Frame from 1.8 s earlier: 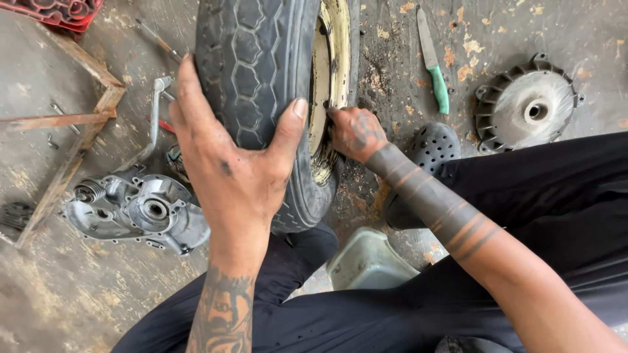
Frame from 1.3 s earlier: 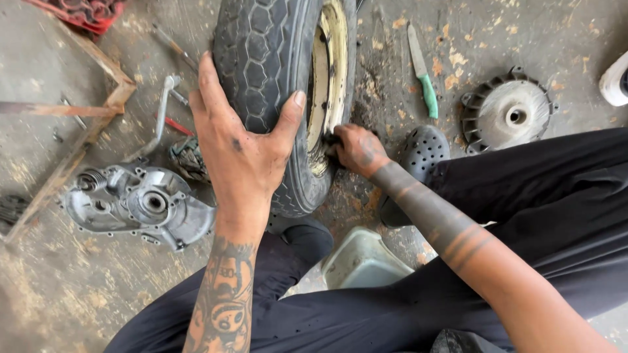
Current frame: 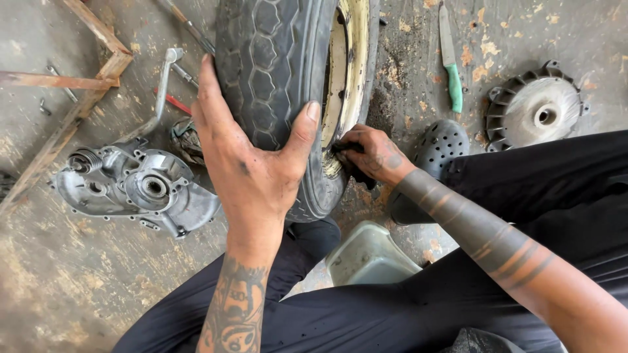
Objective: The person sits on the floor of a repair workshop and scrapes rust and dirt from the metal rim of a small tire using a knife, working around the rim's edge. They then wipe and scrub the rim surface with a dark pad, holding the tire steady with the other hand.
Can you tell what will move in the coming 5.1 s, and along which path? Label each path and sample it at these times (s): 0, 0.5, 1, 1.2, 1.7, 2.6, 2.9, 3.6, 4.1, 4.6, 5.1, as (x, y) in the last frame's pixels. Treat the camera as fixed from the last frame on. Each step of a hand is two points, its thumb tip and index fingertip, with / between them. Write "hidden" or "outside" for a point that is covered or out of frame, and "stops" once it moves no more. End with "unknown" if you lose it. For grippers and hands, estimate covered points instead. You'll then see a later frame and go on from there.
small tire with cream metal rim: (296, 88) (286, 97) (278, 109) (282, 102) (297, 118) (301, 115) (300, 117) (288, 113) (313, 107) (330, 166) (218, 219)
dark dirty rag: (351, 160) (351, 92) (349, 166) (352, 140) (360, 180) (358, 135) (362, 137) (349, 146) (355, 139) (432, 125) (412, 127)
left hand: (316, 111)/(214, 59) (299, 111)/(200, 72) (293, 124)/(191, 85) (297, 122)/(195, 81) (307, 116)/(205, 78) (324, 111)/(221, 65) (332, 130)/(229, 82) (327, 117)/(219, 71) (339, 127)/(228, 67) (334, 187)/(217, 99) (214, 231)/(58, 193)
right hand: (349, 156)/(342, 146) (362, 87)/(358, 82) (357, 165)/(352, 154) (364, 135)/(355, 129) (365, 169)/(358, 156) (369, 132)/(359, 124) (365, 124)/(361, 118) (359, 145)/(350, 133) (364, 133)/(360, 121) (446, 109)/(445, 102) (433, 140)/(434, 125)

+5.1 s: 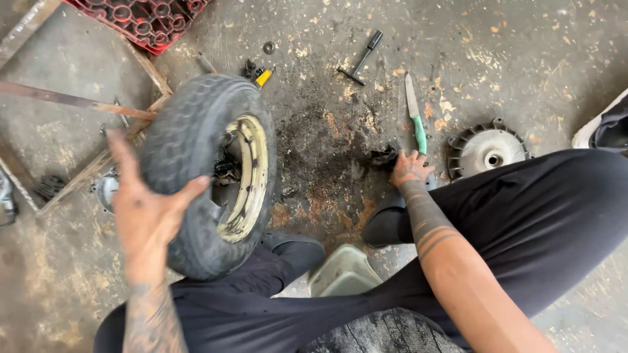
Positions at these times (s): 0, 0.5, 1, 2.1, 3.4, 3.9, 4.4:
small tire with cream metal rim: (209, 176) (167, 189) (143, 204) (145, 196) (173, 204) (173, 208) (167, 207)
dark dirty rag: (385, 159) (361, 163) (348, 245) (298, 125) (416, 183) (303, 78) (399, 191)
left hand: (204, 182)/(106, 135) (160, 197)/(76, 162) (134, 208)/(57, 186) (139, 201)/(61, 175) (142, 248)/(146, 227) (137, 226)/(144, 224) (125, 214)/(141, 217)
right hand: (402, 170)/(403, 158) (366, 175)/(354, 166) (365, 248)/(351, 246) (315, 119)/(305, 108) (436, 182)/(413, 183) (312, 70)/(295, 65) (413, 180)/(395, 190)

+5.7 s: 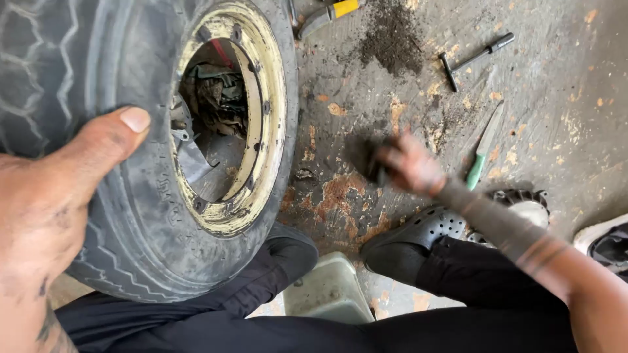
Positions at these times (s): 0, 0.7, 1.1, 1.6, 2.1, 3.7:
small tire with cream metal rim: (162, 132) (143, 139) (179, 127) (245, 96) (272, 83) (278, 105)
dark dirty rag: (371, 159) (385, 53) (387, 103) (441, 157) (432, 34) (406, 119)
left hand: (119, 128)/(122, 136) (127, 129)/(8, 47) (134, 126)/(123, 119) (206, 126)/(102, 5) (209, 118)/outside (248, 146)/(115, 11)
right hand: (375, 161)/(369, 155) (408, 60)/(400, 51) (405, 92)/(404, 83) (443, 155)/(455, 172) (447, 36)/(452, 25) (409, 122)/(392, 111)

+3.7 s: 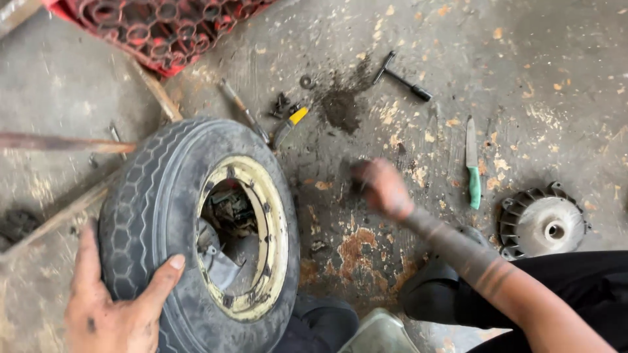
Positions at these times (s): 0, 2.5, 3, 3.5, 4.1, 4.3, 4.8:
small tire with cream metal rim: (200, 235) hidden hidden (172, 230) (158, 218) (168, 220) (187, 284)
dark dirty rag: (359, 178) (292, 192) (328, 135) (344, 170) (311, 193) (301, 128) (363, 167)
right hand: (364, 179)/(344, 177) (293, 198)/(287, 195) (322, 144)/(321, 137) (356, 166)/(342, 162) (311, 192)/(300, 188) (314, 134)/(302, 124) (370, 178)/(364, 168)

